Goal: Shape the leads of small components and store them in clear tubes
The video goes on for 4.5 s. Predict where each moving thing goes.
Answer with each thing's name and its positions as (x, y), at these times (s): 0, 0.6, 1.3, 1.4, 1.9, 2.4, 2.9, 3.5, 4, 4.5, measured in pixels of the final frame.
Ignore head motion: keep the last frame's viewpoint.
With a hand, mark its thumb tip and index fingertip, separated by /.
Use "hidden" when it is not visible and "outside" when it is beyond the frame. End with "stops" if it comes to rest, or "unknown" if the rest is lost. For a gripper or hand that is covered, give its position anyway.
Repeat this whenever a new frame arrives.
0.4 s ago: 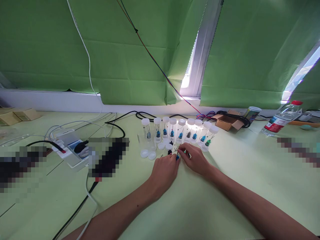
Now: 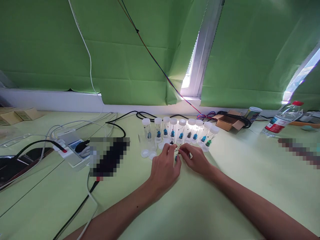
left hand: (176, 156)/(177, 148) (175, 159)/(179, 147) (174, 157)/(177, 146) (175, 158)/(177, 145) (168, 142)/(167, 138) (127, 153)/(126, 149) (127, 142)/(126, 144) (188, 155)/(183, 143) (179, 158)/(179, 144) (176, 156)/(178, 142)
right hand: (181, 152)/(181, 153) (180, 152)/(180, 155) (179, 153)/(179, 153) (179, 154)/(179, 153) (185, 145)/(184, 148) (186, 144)/(185, 149) (186, 144)/(185, 149) (186, 144)/(185, 147) (183, 147)/(183, 148) (184, 149)/(182, 148)

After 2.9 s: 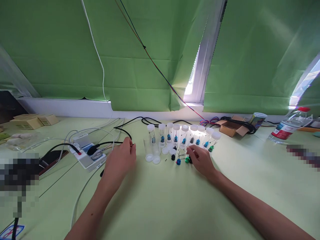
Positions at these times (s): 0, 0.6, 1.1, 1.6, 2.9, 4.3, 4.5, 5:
small blue component with wire leads: (178, 161) (178, 161) (180, 161) (180, 159) (173, 144) stops
left hand: (134, 146)/(133, 148) (191, 160)/(186, 148) (182, 163)/(183, 148) (179, 161)/(181, 147) (175, 147)/(168, 129) stops
right hand: (189, 148)/(188, 153) (189, 149)/(188, 152) (186, 152)/(186, 153) (188, 153)/(185, 153) (175, 167)/(169, 163) (169, 174)/(165, 167) (170, 174)/(166, 165) (173, 170)/(168, 169)

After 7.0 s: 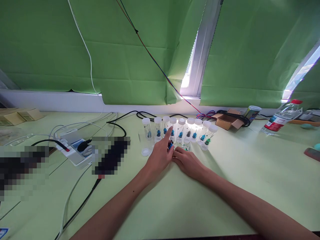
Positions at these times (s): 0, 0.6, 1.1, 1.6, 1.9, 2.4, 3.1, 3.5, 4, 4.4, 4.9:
small blue component with wire leads: (170, 145) (170, 145) (170, 145) (172, 149) (175, 150) (177, 151) (178, 152) (179, 151) stops
left hand: (173, 146)/(172, 127) (173, 147)/(172, 128) (173, 147)/(172, 127) (176, 149)/(173, 131) (180, 150)/(176, 132) (182, 151)/(176, 134) (183, 152)/(176, 135) (183, 151)/(177, 135) (184, 149)/(179, 140) (183, 149)/(178, 140) (182, 149)/(174, 145)
right hand: (173, 157)/(171, 158) (174, 157)/(173, 158) (177, 153)/(177, 157) (183, 146)/(184, 150) (185, 146)/(186, 151) stops

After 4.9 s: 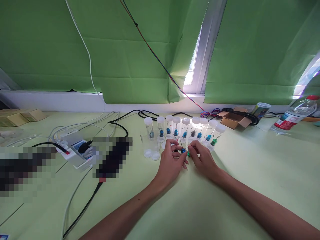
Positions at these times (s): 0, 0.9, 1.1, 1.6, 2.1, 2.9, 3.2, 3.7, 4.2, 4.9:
small blue component with wire leads: (183, 151) (187, 154) (187, 155) (187, 156) (187, 158) (186, 159) (187, 159) (187, 158) (185, 157) (185, 157)
left hand: (188, 151)/(179, 146) (189, 148)/(189, 151) (189, 148)/(190, 153) (190, 149)/(190, 154) (190, 150)/(190, 158) (189, 151)/(188, 158) stops
right hand: (190, 147)/(193, 153) (191, 147)/(194, 154) (191, 147)/(194, 155) (189, 149)/(193, 156) (188, 154)/(192, 160) (188, 154)/(192, 161) (188, 153)/(193, 160) (187, 152)/(193, 159) (186, 152)/(191, 159) (186, 153)/(189, 160)

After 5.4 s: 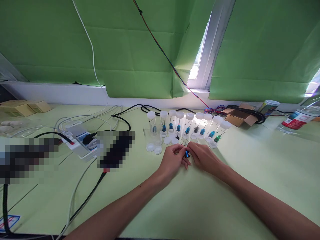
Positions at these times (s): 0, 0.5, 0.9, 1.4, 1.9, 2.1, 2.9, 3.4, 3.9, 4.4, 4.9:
small blue component with wire leads: (187, 153) (188, 154) (188, 154) (188, 153) (186, 150) (185, 149) (181, 145) (183, 147) (184, 148) stops
left hand: (190, 146)/(189, 153) (190, 146)/(189, 153) (190, 146)/(189, 152) (191, 146)/(189, 152) (189, 144)/(188, 149) (187, 142)/(186, 146) (183, 139)/(183, 143) (186, 141)/(184, 145) (186, 142)/(185, 146) stops
right hand: (189, 149)/(193, 156) (189, 149)/(193, 157) (190, 148)/(193, 156) (189, 148)/(194, 156) (198, 136)/(199, 142) (194, 139)/(194, 141) (188, 149)/(185, 147) (188, 149)/(186, 149) (187, 149)/(185, 149) (187, 149)/(187, 152) (186, 151)/(184, 152)

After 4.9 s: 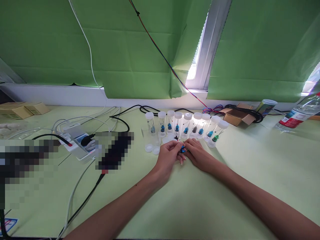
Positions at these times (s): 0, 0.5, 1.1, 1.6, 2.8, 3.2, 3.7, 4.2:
right hand: (184, 151)/(183, 153) (186, 151)/(183, 155) (193, 141)/(190, 142) (195, 143)/(191, 144) (192, 147)/(188, 150) (192, 146)/(188, 148) (193, 144)/(188, 142) (193, 145)/(186, 141)

